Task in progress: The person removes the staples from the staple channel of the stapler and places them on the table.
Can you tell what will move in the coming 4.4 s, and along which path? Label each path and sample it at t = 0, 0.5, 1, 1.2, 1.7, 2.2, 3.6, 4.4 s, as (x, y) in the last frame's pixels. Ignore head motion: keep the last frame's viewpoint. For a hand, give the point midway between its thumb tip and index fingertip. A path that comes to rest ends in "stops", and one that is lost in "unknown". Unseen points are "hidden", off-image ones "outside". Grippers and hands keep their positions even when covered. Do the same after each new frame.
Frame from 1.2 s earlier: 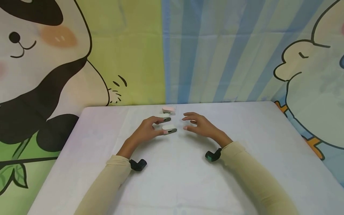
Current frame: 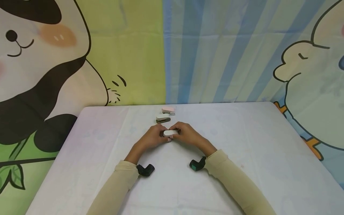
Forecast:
white and grey stapler: (170, 133) (172, 135) (172, 137) (172, 137) (172, 136) (175, 138) (172, 139) (171, 139)
right hand: (168, 134) (171, 137) (170, 140) (171, 140) (170, 136) (176, 136) (172, 140) (171, 140)

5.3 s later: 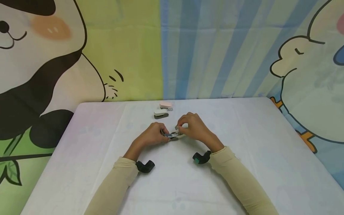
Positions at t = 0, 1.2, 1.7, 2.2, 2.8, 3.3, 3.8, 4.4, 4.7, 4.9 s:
white and grey stapler: (173, 136) (171, 134) (172, 134) (172, 134) (173, 133) (173, 133) (178, 138) (193, 127) (202, 115) (206, 110)
small strip of staples: (176, 127) (181, 108) stops
left hand: (168, 138) (167, 138) (167, 138) (167, 138) (167, 138) (167, 138) (172, 142) (189, 134) (198, 120) (201, 116)
right hand: (177, 128) (182, 107) (184, 109) (185, 110) (183, 116) (180, 132) (187, 135) (203, 125) (212, 112) (214, 108)

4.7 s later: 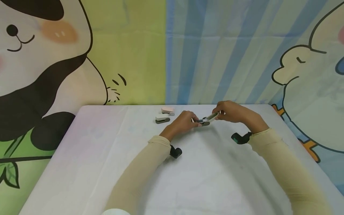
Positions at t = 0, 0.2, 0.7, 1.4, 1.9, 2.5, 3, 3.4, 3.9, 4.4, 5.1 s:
white and grey stapler: (206, 121) (209, 117) (212, 116) (215, 117) (215, 116) (210, 116) stops
left hand: (199, 125) (202, 121) (203, 120) (203, 121) (203, 121) (195, 119) (183, 111) (167, 112) (155, 119) (159, 120) (162, 125)
right hand: (213, 117) (216, 114) (217, 113) (218, 115) (217, 111) (205, 108) (189, 110) (174, 114) (167, 117) (164, 118) (168, 124)

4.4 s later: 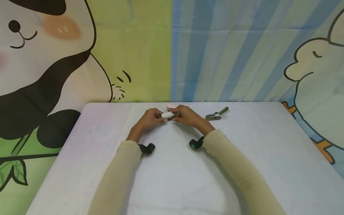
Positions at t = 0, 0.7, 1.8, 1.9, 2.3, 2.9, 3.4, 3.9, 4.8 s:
white and grey stapler: (169, 116) (171, 123) (178, 134) (178, 134) (177, 134) (178, 136) (183, 135) (183, 136) (176, 136)
left hand: (164, 118) (167, 123) (175, 136) stops
right hand: (170, 116) (174, 123) (179, 134) (177, 136) (175, 136) (180, 135) (190, 136) (190, 136) (175, 137)

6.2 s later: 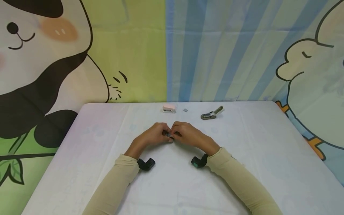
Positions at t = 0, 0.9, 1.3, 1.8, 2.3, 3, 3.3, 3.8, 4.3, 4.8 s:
white and grey stapler: (171, 136) (174, 135) (177, 137) (178, 137) (178, 140) stops
small strip of staples: hidden (173, 130) (180, 122) (186, 118) stops
right hand: (170, 136) (173, 131) (181, 123) (186, 119) (184, 114) (185, 117) (186, 118) (186, 120) (181, 133) (187, 137)

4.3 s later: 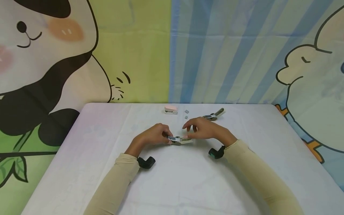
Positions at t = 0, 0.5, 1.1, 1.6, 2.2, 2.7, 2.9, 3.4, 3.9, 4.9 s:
white and grey stapler: (180, 140) (181, 141) (196, 143) (211, 133) (216, 126) (216, 125) (216, 125) (216, 126) (218, 123) (218, 123)
left hand: (171, 142) (173, 144) (186, 147) (202, 137) (209, 128) (208, 128) (208, 128) (205, 128) (193, 117) (169, 111)
right hand: (182, 134) (189, 138) (204, 138) (219, 131) (226, 123) (224, 122) (225, 123) (224, 119) (209, 113) (173, 109)

